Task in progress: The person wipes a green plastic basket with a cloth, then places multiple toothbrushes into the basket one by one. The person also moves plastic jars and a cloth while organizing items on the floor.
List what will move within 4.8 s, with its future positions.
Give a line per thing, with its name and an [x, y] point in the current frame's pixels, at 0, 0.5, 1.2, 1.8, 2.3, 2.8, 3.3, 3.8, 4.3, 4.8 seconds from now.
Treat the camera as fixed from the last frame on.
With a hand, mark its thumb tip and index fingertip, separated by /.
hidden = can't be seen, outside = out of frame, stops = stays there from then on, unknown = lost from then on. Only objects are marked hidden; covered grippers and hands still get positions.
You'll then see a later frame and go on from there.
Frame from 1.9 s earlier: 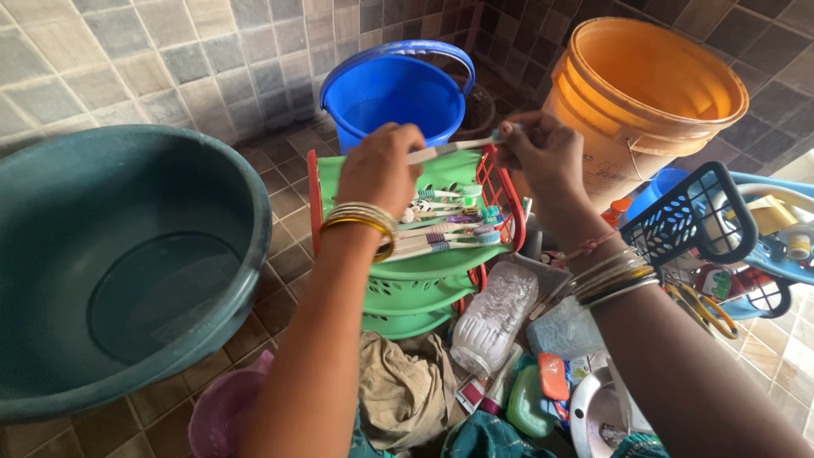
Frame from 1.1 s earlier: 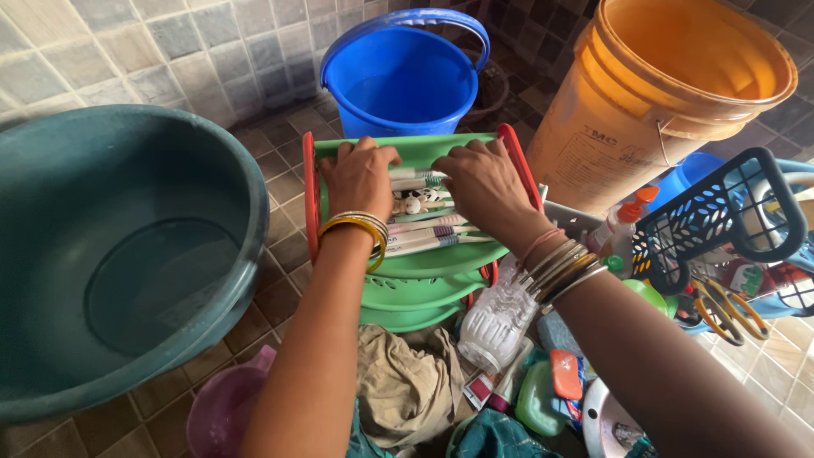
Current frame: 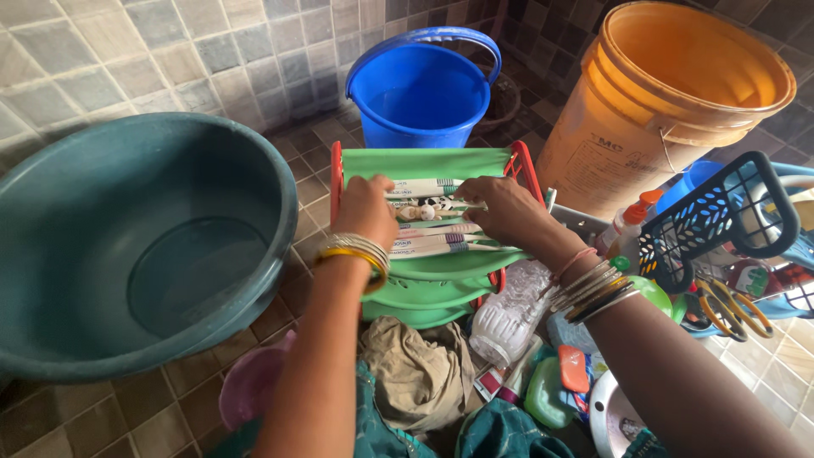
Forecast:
white toothbrush with purple stripes: [439, 239] [439, 239] [439, 239] [439, 239] [438, 233] [448, 222] [434, 196] stops
white toothbrush with blue-grey stripes: [441, 249] [441, 249] [441, 249] [441, 249] [441, 241] [452, 231] [438, 205] stops
purple and mint green toothbrush: hidden hidden hidden hidden [429, 203] [523, 86] [548, 98] [489, 112] [484, 157] [461, 189]
pink and white toothbrush: [438, 230] [438, 230] [436, 219] [429, 221] [438, 212] [546, 109] [554, 124] [517, 132] [513, 185] [506, 210]
black and white panda toothbrush: [436, 204] [437, 200] [432, 201] [430, 203] [432, 192] [535, 78] [546, 82] [483, 99] [489, 151] [466, 187]
beige bunny toothbrush: [427, 212] [428, 208] [426, 205] [422, 204] [424, 190] [541, 69] [568, 79] [502, 99] [496, 145] [469, 171]
left hand: [388, 209]/[391, 183] [385, 224]/[386, 202] [379, 221]/[386, 193] [380, 221]/[387, 188] [411, 251]/[408, 231] [443, 237]/[437, 226] [433, 207]/[426, 192] [417, 193]/[414, 175] [398, 213]/[372, 171] [408, 179]/[393, 134]
right hand: [465, 218]/[458, 196] [471, 226]/[450, 192] [476, 227]/[452, 194] [464, 235]/[455, 204] [466, 229]/[455, 192] [520, 132]/[513, 126] [535, 134]/[532, 127] [497, 154]/[493, 160] [490, 186]/[484, 186] [486, 208]/[466, 206]

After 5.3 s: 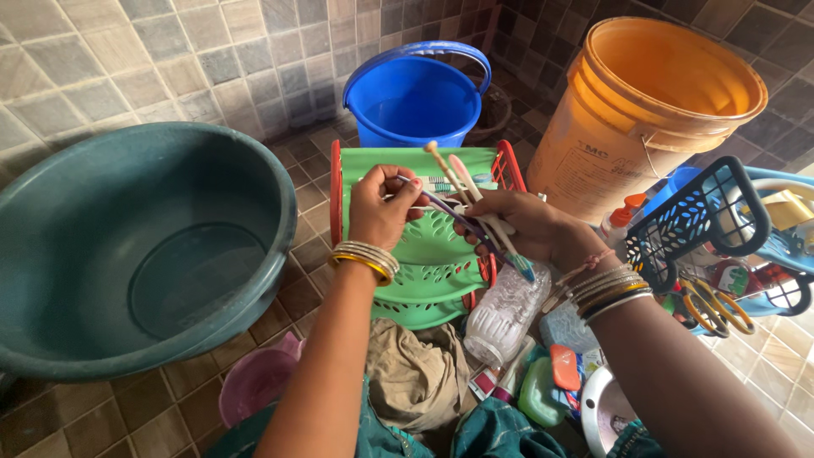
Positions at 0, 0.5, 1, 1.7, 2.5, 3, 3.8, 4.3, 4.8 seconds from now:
purple and mint green toothbrush: [449, 211] [425, 202] [431, 208] [431, 214] [440, 212] stops
pink and white toothbrush: [490, 216] [529, 170] [512, 190] [488, 207] [517, 197] [517, 177] [442, 203] [435, 210] [445, 212]
black and white panda toothbrush: [471, 221] [498, 131] [477, 161] [457, 187] [459, 208] [436, 211] [443, 226] [427, 219] [431, 214]
beige bunny toothbrush: [459, 186] [529, 123] [499, 144] [474, 173] [498, 161] [488, 147] [467, 201] [482, 169] [480, 166]
left hand: [418, 180]/[415, 177] [377, 180]/[373, 177] [408, 210]/[399, 207] [393, 201]/[394, 203] [416, 202]/[412, 194] [406, 212]/[408, 208] [406, 211]/[432, 203] [397, 219]/[398, 211] [422, 223]/[408, 204]
right hand: [473, 208]/[451, 203] [511, 154]/[504, 154] [494, 181]/[487, 173] [472, 200]/[461, 187] [503, 188]/[477, 190] [499, 176]/[480, 177] [456, 222]/[436, 206] [493, 185]/[497, 191] [502, 179]/[491, 172]

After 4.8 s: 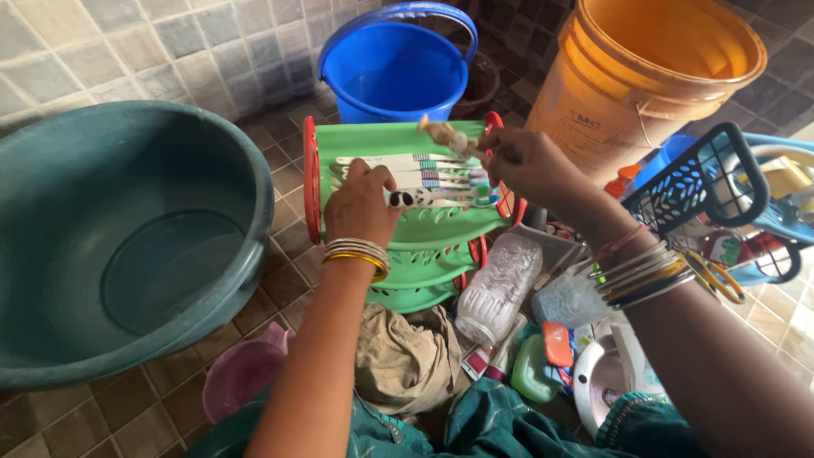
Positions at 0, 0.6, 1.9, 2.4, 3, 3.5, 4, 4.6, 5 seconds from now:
black and white panda toothbrush: [413, 198] [423, 213] hidden [436, 215] stops
beige bunny toothbrush: [463, 145] [476, 166] [434, 219] [431, 229] stops
left hand: [404, 209]/[389, 189] [421, 222]/[412, 205] [417, 220]/[407, 195] [415, 223]/[408, 224] [440, 208]/[436, 204] [561, 269]/[565, 241] [539, 198]/[546, 173] [544, 192]/[545, 192] [572, 205]/[574, 204]
right hand: [488, 159]/[475, 151] [498, 185]/[497, 173] [450, 220]/[449, 210] [459, 232]/[453, 223] [507, 196]/[497, 182] [568, 242]/[562, 234] [549, 230]/[560, 202] [569, 232]/[571, 223] [577, 250]/[568, 238]

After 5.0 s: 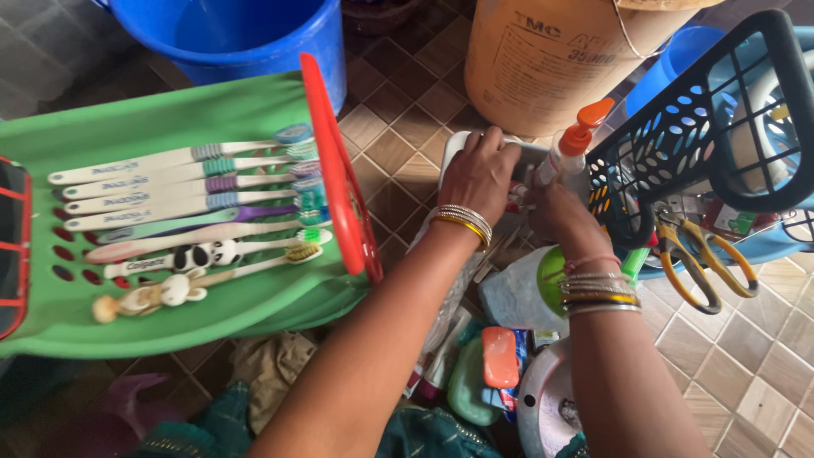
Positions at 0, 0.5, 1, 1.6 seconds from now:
white toothbrush with teal bristles: hidden hidden [492, 227] [483, 195]
left hand: [505, 166]/[509, 163] [494, 184]/[499, 180] [481, 222]/[487, 198] [484, 193]/[484, 168]
right hand: [532, 213]/[522, 195] [533, 177]/[547, 183] [555, 199]/[533, 187] [545, 185]/[533, 186]

